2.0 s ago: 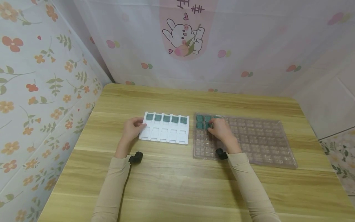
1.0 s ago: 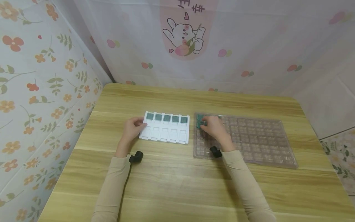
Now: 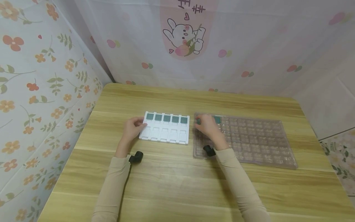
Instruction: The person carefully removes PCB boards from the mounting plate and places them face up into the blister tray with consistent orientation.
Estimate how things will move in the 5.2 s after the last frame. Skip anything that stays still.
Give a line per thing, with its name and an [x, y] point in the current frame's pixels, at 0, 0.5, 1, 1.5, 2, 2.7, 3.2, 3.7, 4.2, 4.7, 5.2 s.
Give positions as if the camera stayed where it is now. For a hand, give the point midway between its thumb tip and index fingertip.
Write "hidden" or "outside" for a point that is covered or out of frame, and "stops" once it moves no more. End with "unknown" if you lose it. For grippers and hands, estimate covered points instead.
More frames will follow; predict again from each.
right hand: [197, 122] [194, 121] [190, 121] stops

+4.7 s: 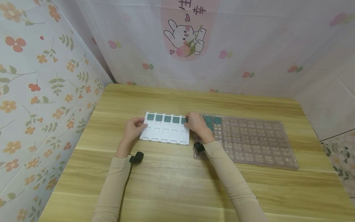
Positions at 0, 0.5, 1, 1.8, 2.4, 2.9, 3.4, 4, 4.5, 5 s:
small green square PCB board: [185, 121] [185, 121] [187, 121] [192, 122] [199, 123] [205, 123] [210, 124] [216, 126] stops
right hand: [188, 121] [188, 121] [190, 121] [195, 123] [202, 124] [207, 124] [214, 125] [221, 127] stops

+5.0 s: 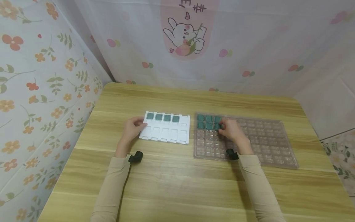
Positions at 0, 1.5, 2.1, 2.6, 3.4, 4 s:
right hand: [222, 127] [220, 126] [214, 125] [207, 122] [198, 120] [192, 121]

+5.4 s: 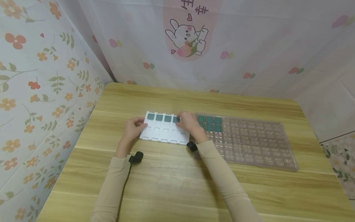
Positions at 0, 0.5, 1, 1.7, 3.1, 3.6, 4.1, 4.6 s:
small green square PCB board: [176, 120] [176, 120] [176, 119] [177, 119] [182, 120] [187, 121] [193, 122] [197, 124]
right hand: [179, 121] [178, 120] [178, 120] [178, 120] [185, 120] [190, 121] [195, 123] [199, 125]

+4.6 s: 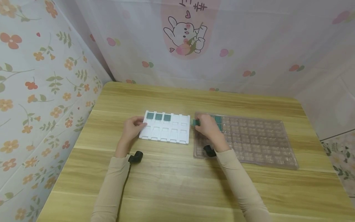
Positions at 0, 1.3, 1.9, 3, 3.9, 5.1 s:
small green square PCB board: [196, 123] [201, 131] stops
right hand: [198, 124] [203, 133] [203, 133] [203, 133] [203, 133] [198, 127]

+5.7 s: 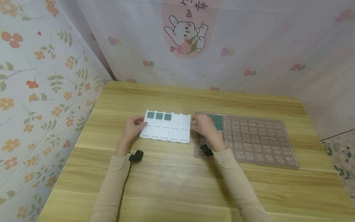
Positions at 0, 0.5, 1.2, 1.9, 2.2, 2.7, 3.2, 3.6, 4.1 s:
right hand: [193, 124] [188, 123] [180, 120] [172, 118] stops

